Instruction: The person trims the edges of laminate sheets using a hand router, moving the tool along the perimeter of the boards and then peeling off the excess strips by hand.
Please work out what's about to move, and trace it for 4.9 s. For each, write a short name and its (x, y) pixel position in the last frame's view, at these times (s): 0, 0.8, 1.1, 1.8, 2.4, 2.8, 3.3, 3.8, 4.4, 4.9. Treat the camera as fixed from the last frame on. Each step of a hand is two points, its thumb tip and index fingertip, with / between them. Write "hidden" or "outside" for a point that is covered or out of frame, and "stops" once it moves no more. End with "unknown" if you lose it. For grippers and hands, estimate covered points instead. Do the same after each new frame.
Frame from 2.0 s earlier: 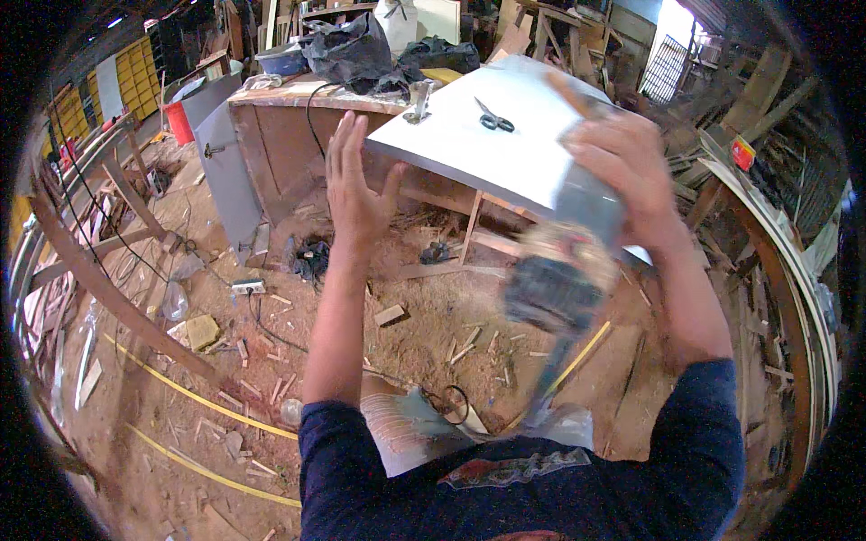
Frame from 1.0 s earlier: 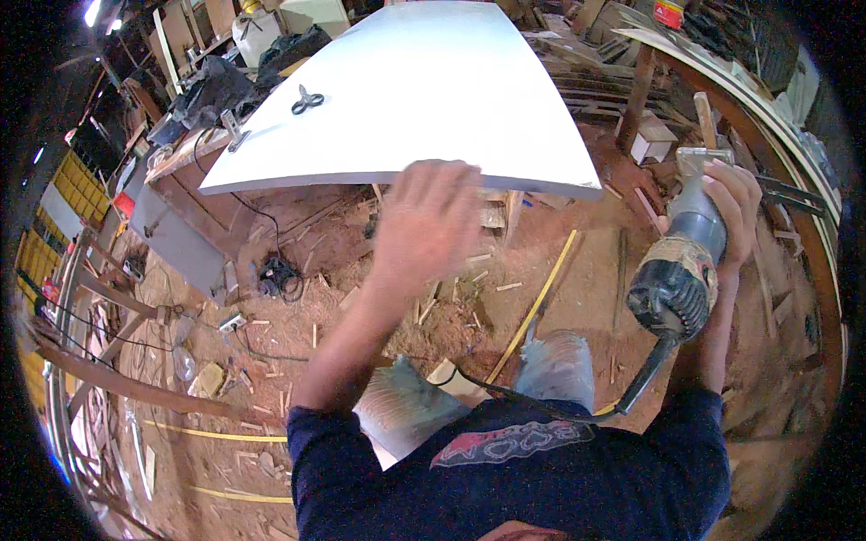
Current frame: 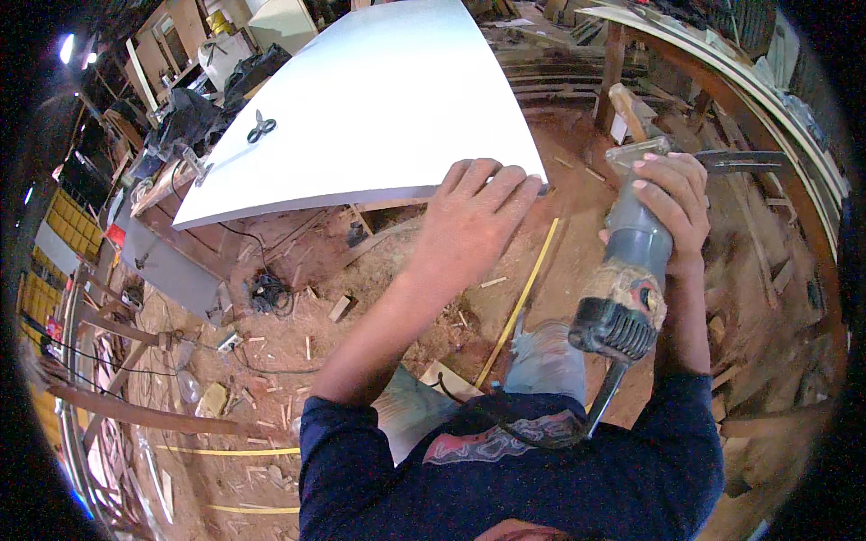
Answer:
corded hand router with metal guide: (633, 260) (540, 299) (533, 291) (439, 297) (330, 294) (270, 286) (284, 296) (240, 284) (166, 282) (325, 161)
left hand: (511, 206)/(525, 186) (226, 216)/(227, 206) (221, 213)/(233, 196) (219, 222)/(228, 203) (221, 230)/(232, 204) (208, 240)/(244, 192) (219, 204)/(201, 194) (210, 195)/(196, 184) (212, 199)/(203, 186) (207, 223)/(180, 208)
right hand: (631, 218)/(640, 186) (537, 274)/(512, 229) (535, 274)/(501, 233) (447, 285)/(404, 238) (331, 261)/(300, 248) (299, 269)/(240, 248) (309, 278)/(252, 258) (268, 271)/(209, 250) (183, 269)/(158, 254) (335, 134)/(267, 95)

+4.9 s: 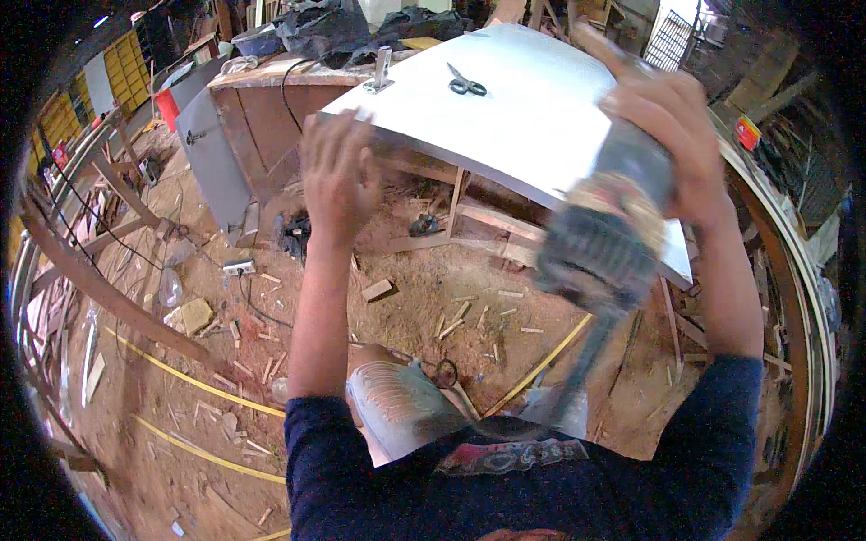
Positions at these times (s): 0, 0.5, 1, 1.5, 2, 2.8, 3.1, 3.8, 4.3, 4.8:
corded hand router with metal guide: (620, 192) (739, 289) (747, 331) (748, 388) (750, 348) (761, 91) (631, 94) (387, 217) (370, 234) (322, 215)
left hand: (361, 143)/(348, 106) (382, 167)/(397, 140) (428, 175)/(443, 145) (666, 320)/(692, 283) (517, 231)/(551, 207) (321, 185)/(336, 130) (321, 208)/(302, 173) (588, 276)/(560, 272) (556, 226)/(538, 229) (559, 217)/(543, 217)
right hand: (624, 172)/(622, 106) (735, 260)/(760, 236) (755, 311)/(777, 290) (743, 363)/(775, 356) (732, 349)/(757, 322) (729, 92)/(717, 31) (611, 80)/(595, 42) (402, 201)/(368, 162) (392, 196)/(354, 184) (342, 179)/(317, 168)

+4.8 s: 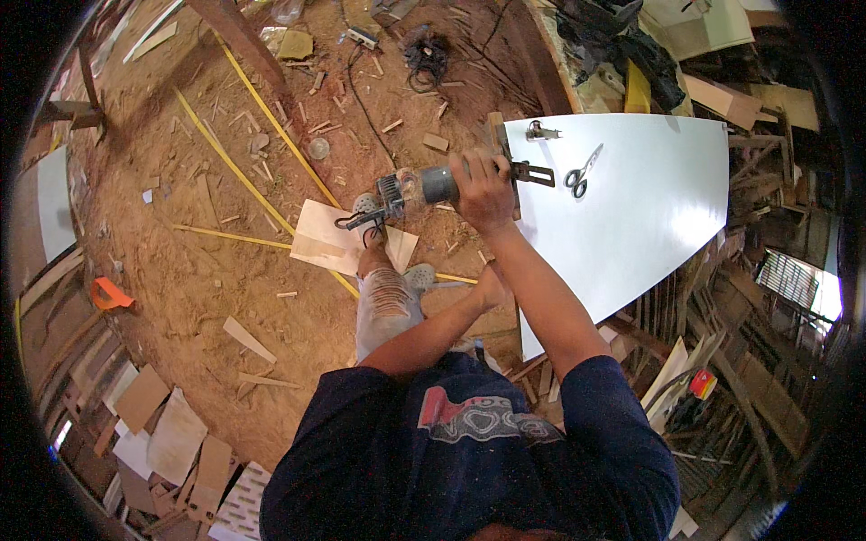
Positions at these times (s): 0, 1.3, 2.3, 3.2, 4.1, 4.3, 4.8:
corded hand router with metal guide: (436, 185) (548, 263) (466, 159) (440, 143) (435, 144) (431, 141) (458, 30)
left hand: (526, 275)/(527, 262) (470, 203)/(468, 195) (480, 206)/(494, 203) (519, 205)/(509, 203) (517, 204)/(509, 205) (519, 207)/(512, 207) (506, 151)/(496, 130)
right hand: (462, 176)/(458, 157) (552, 253)/(575, 228) (485, 173)/(474, 122) (463, 159)/(455, 127) (455, 161)/(453, 129) (453, 155)/(445, 123) (475, 65)/(475, 16)

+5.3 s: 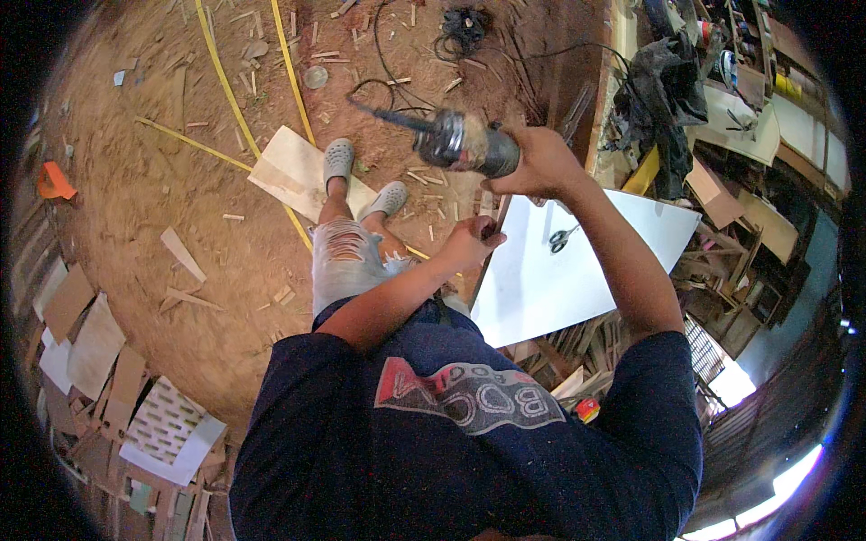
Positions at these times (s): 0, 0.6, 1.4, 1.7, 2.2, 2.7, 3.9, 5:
corded hand router with metal guide: (484, 149) (463, 172) (453, 162) (447, 144) (566, 138) (594, 211) (591, 225) (633, 163)
left hand: (506, 239)/(495, 230) (506, 235)/(496, 230) (505, 235)/(497, 231) (506, 235)/(495, 230) (519, 167)/(523, 181) (511, 168)/(512, 179) (618, 193)/(618, 187) (629, 26)/(627, 22)
right hand: (496, 183)/(504, 138) (483, 198)/(488, 161) (473, 184)/(477, 151) (463, 171)/(471, 142) (560, 161)/(588, 114) (569, 223)/(607, 193) (569, 235)/(616, 211) (614, 167)/(632, 173)

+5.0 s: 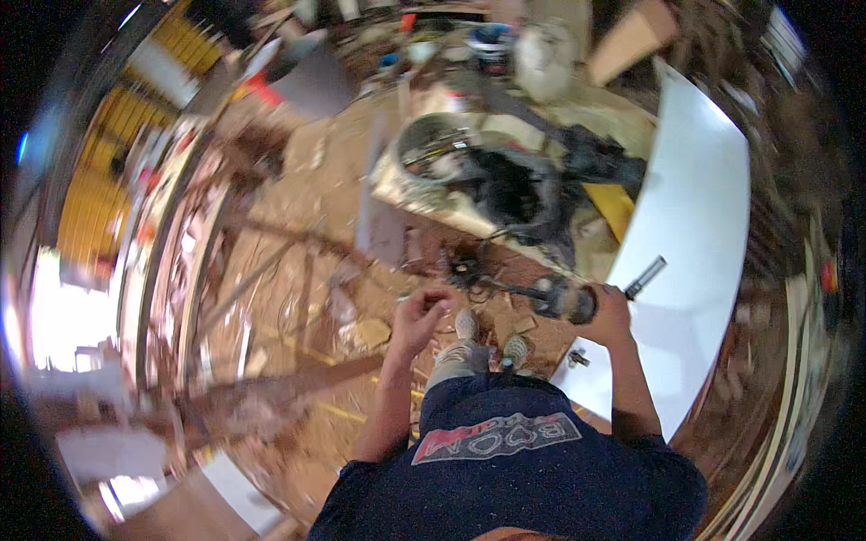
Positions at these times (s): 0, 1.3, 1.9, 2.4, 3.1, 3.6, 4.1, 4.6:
corded hand router with metal guide: (571, 302) (540, 206) stops
black-handled scissors: (627, 345) (627, 345) (627, 345) (623, 338) (529, 249) hidden hidden hidden
crumpled black plastic bag: (511, 189) (495, 136) stops
left hand: (448, 304)/(447, 294) (474, 113)/(475, 98) (508, 258)/(505, 256) (569, 350)/(566, 342) (536, 266)/(538, 264) (500, 69)/(500, 71) (495, 75)/(500, 81) (537, 366)/(532, 360)
right hand: (566, 325)/(586, 290) (551, 237)/(551, 229) (537, 273)/(547, 256) (609, 353)/(629, 347) (595, 351)/(601, 337) (589, 396)/(597, 393) (583, 396)/(591, 395) (637, 436)/(640, 441)

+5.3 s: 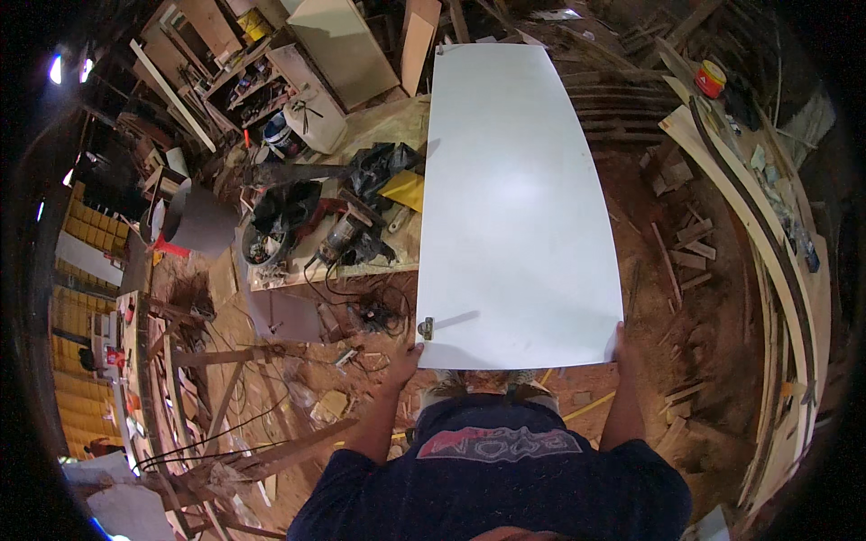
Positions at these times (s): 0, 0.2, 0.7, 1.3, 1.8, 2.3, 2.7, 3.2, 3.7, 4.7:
white laminated door panel with hinges: (514, 203) (505, 210) (545, 181) (498, 173) (453, 166) (483, 191) (517, 201) (586, 202) (611, 208) (596, 192)
left hand: (422, 343)/(419, 349) (425, 344)/(423, 351) (450, 292)/(464, 294) (358, 251)/(356, 245) (300, 228)/(302, 214) (380, 302)/(363, 267) (499, 316)/(485, 250) (600, 357)/(615, 283) (548, 368)/(543, 330) (542, 319)/(549, 337)
right hand: (620, 323)/(618, 327) (640, 311)/(647, 320) (726, 225)/(736, 243) (674, 243)/(678, 272) (547, 305)/(536, 325) (533, 315)/(518, 329) (536, 321)/(514, 336) (672, 231)/(653, 219) (637, 180)/(638, 138) (607, 167)/(614, 97)

